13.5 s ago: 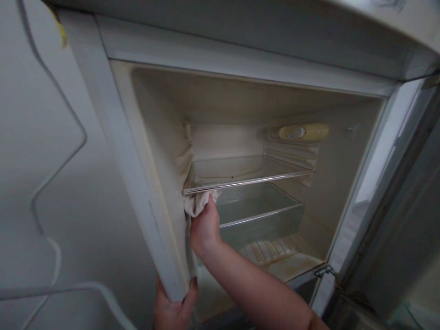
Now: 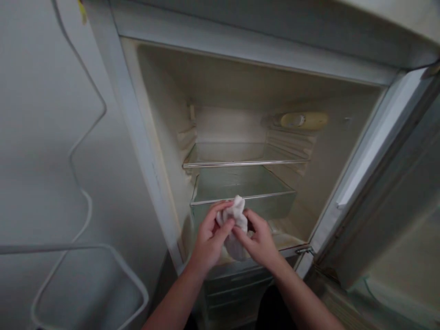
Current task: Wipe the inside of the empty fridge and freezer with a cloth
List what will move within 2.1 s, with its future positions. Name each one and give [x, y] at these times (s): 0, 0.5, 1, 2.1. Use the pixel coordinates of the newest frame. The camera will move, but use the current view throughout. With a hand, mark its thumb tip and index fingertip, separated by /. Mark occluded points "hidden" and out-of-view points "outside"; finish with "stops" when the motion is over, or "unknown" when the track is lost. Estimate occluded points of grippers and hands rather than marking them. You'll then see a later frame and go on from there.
white cleaning cloth: [235, 225] [250, 247] [263, 256] [251, 254]
left hand: [230, 220]/[229, 206] [244, 235]/[242, 233] [255, 246]/[254, 235] [251, 259]/[254, 255]
right hand: [234, 231]/[236, 228] [258, 238]/[252, 247] unknown

